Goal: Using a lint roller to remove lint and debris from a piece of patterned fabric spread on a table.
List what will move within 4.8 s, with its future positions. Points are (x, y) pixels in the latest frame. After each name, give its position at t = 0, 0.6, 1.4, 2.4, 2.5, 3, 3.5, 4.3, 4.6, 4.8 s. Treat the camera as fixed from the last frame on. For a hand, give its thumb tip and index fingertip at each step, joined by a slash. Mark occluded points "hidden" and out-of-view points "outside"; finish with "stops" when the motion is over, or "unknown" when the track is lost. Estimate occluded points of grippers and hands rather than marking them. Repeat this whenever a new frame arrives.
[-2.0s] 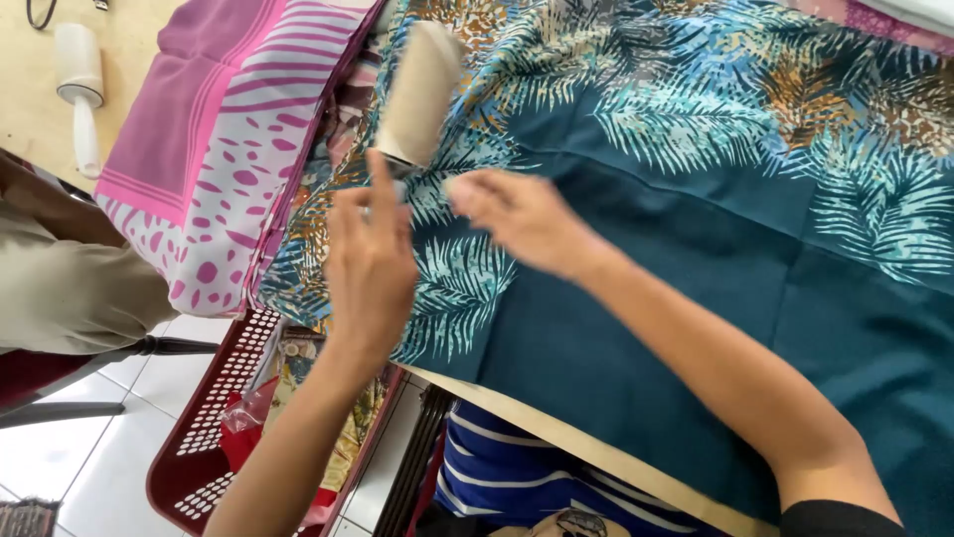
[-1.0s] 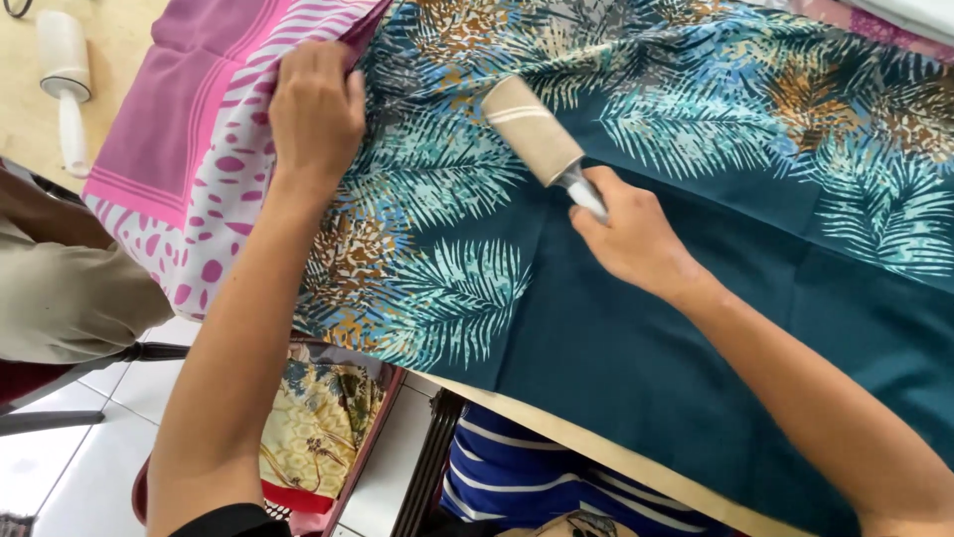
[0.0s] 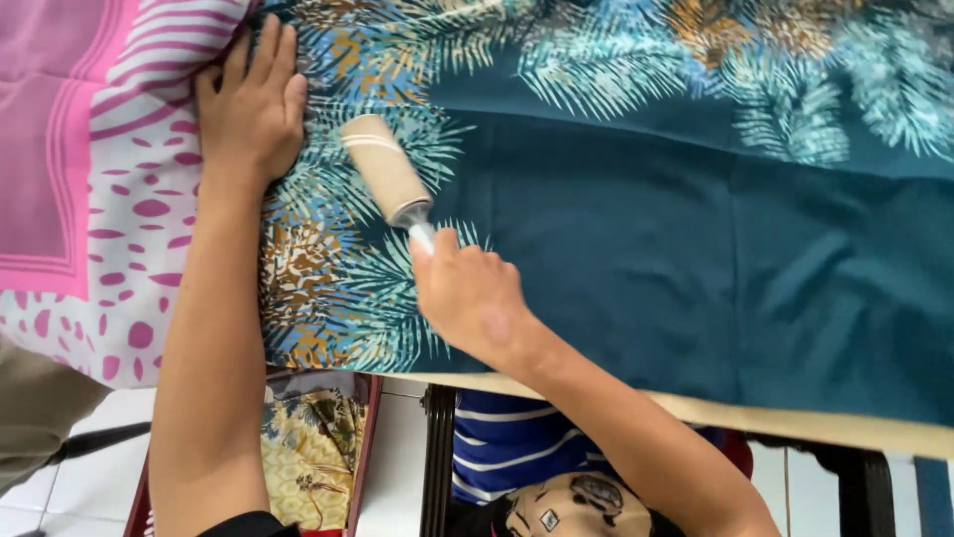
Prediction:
lint roller with white handle: (392, 179) (486, 220) (749, 228) (742, 199) (751, 198) (787, 205) (748, 194) (690, 246) (860, 251) (910, 253)
left hand: (301, 79)/(289, 28) (440, 134)/(434, 70) (453, 161)/(428, 90) (452, 162)/(428, 92) (454, 162)/(428, 92) (584, 187)/(588, 124) (613, 246)/(624, 157) (616, 260)/(620, 151) stops
right hand: (415, 252)/(443, 259) (505, 293)/(528, 310) (743, 307)/(754, 336) (781, 277)/(789, 289) (794, 272)/(793, 281) (832, 268)/(829, 285) (795, 262)/(800, 296) (705, 326)/(727, 346) (852, 321)/(869, 351) (904, 326)/(897, 361)

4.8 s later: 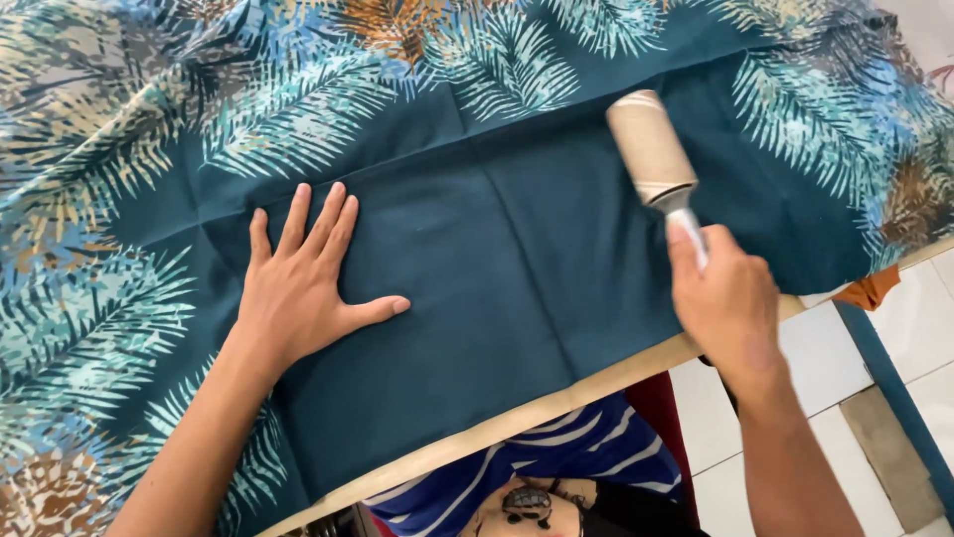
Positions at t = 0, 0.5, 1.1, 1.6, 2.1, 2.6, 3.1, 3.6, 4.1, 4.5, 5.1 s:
lint roller with white handle: (656, 161) (690, 153) (947, 101) (869, 95) (937, 84) (865, 98) (908, 72) (885, 90) outside (895, 92) (911, 57)
left hand: (403, 306)/(352, 197) (401, 306)/(351, 196) (399, 306)/(350, 193) (508, 285)/(485, 188) (505, 289)/(487, 189) (747, 219)/(744, 116) (794, 213)/(810, 126) (797, 213)/(809, 128) (813, 208)/(806, 130) (866, 152)/(865, 74) (862, 152)/(857, 77)
right hand: (677, 233)/(693, 260) (716, 215)/(746, 238) outside (903, 143)/(915, 202) outside (905, 146)/(933, 197) (944, 111)/outside (931, 138)/(951, 189) outside (934, 136)/(932, 188) (936, 100)/(939, 142)

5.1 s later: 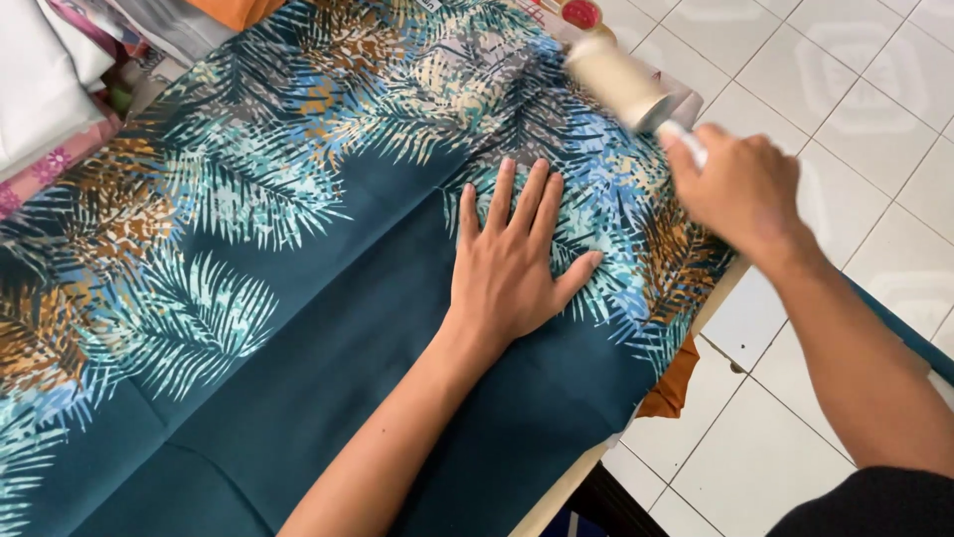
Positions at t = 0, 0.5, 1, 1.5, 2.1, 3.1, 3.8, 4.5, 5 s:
lint roller with white handle: (628, 92) (625, 88) (621, 134) (623, 186) (679, 177) (629, 289) (483, 439) (493, 446) (599, 321)
left hand: (599, 255)/(558, 174) (599, 255)/(556, 173) (598, 255)/(556, 174) (598, 258)/(553, 175) (598, 254)/(552, 171) (469, 317)/(462, 243) outside (406, 485)/(368, 435) (473, 499)/(424, 399)
right hand: (669, 136)/(701, 162) (672, 134)/(700, 158) (671, 178)/(700, 207) (681, 239)/(715, 281) (725, 237)/(754, 262) (690, 385)/(713, 417) (545, 518)/(587, 514) (551, 534)/(604, 530) (660, 403)/(696, 422)

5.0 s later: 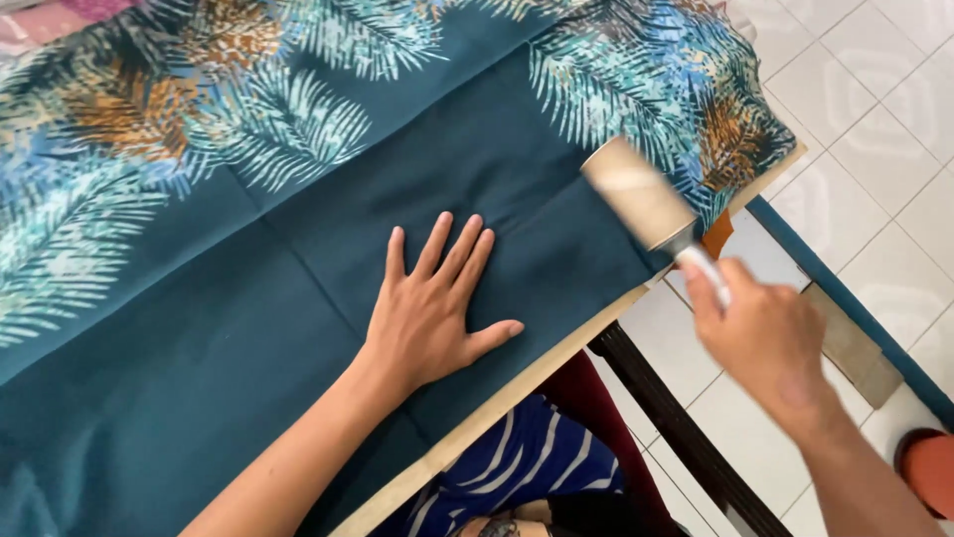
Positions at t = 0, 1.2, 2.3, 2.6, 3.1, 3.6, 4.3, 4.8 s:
lint roller with white handle: (647, 204) (777, 125) (749, 149) (779, 157) (802, 127) (689, 199) (750, 192) (796, 165)
left hand: (521, 327)/(491, 230) (622, 277)/(608, 184) (624, 285)/(639, 217) stops
right hand: (695, 276)/(722, 302) (809, 191)/(836, 232) (785, 211)/(811, 231) (824, 230)/(851, 252) (837, 184)/(862, 211) (744, 249)/(774, 262) (815, 253)/(822, 277) (846, 224)/(868, 277)

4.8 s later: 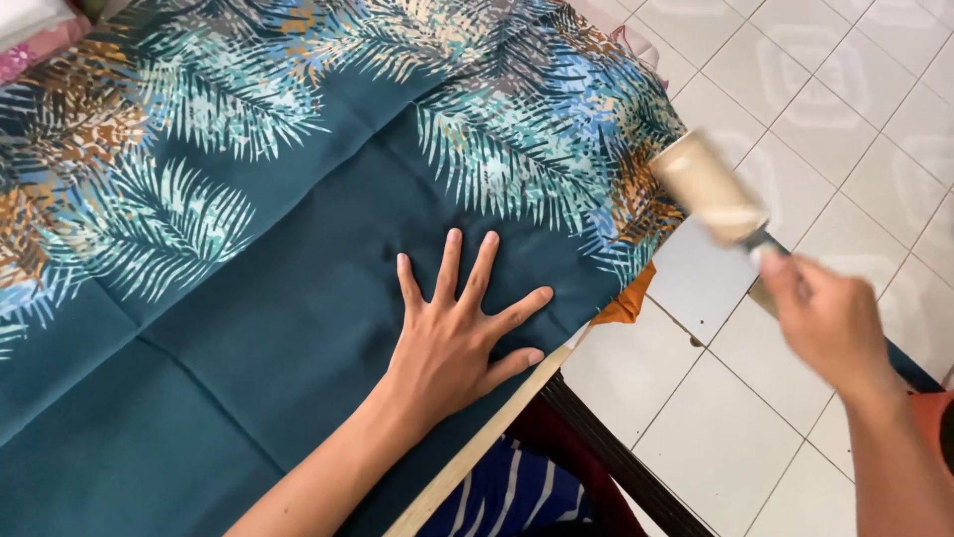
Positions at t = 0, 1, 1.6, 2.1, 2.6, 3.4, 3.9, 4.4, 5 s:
lint roller with white handle: (717, 197) (606, 313) (696, 208) (560, 335) (719, 195) (703, 187) (650, 207) (699, 162) (692, 158)
left hand: (544, 355)/(551, 286) (517, 339)/(452, 243) (483, 391)/(426, 284) (490, 414)/(427, 288) (488, 418)/(423, 288) stops
right hand: (769, 259)/(797, 309) (674, 389)/(698, 400) (737, 279)/(770, 322) (620, 399)/(656, 413) (753, 273)/(784, 314) (736, 258)/(765, 296) (690, 274)/(724, 300) (743, 236)/(765, 270) (730, 226)/(761, 268)

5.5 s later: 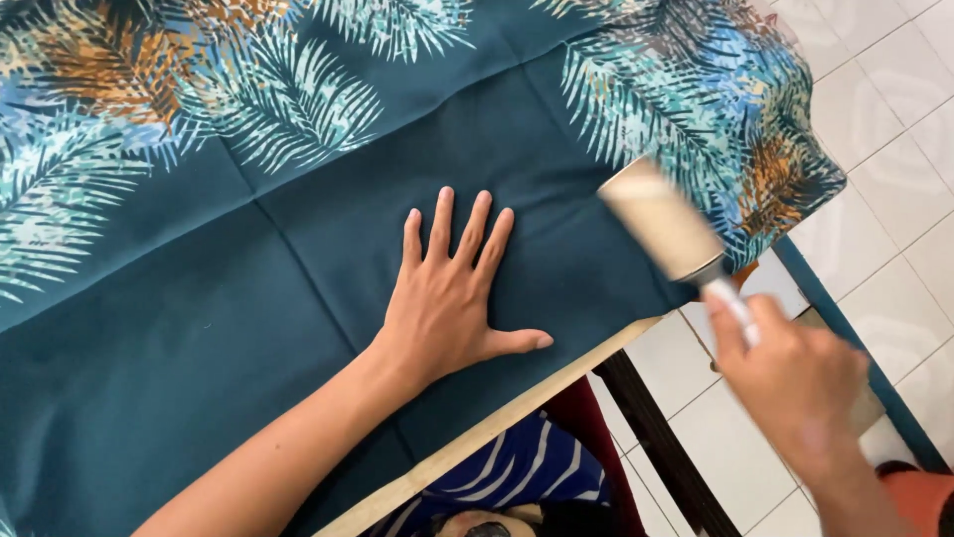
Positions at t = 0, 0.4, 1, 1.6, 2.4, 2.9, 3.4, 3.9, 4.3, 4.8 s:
lint roller with white handle: (671, 231) (614, 230) (618, 180) (657, 170) (612, 237) (572, 330) (588, 327) (583, 304) (607, 369) (619, 325)
left hand: (552, 342)/(510, 211) (552, 339)/(476, 194) (522, 273)/(488, 187) (525, 300)/(462, 172) (482, 356)/(465, 288) (468, 417)/(445, 271) (464, 316)/(466, 255) (466, 312)/(473, 250) (468, 311)/(472, 250) (474, 319)/(476, 255)
right hand: (715, 300)/(760, 337) (670, 301)/(712, 325) (692, 230)/(724, 244) (707, 255)/(753, 299) (676, 315)/(712, 343) (636, 363)/(692, 368) (659, 348)/(673, 350) (655, 331)/(694, 349) (676, 366)/(724, 378) (698, 337)/(724, 358)

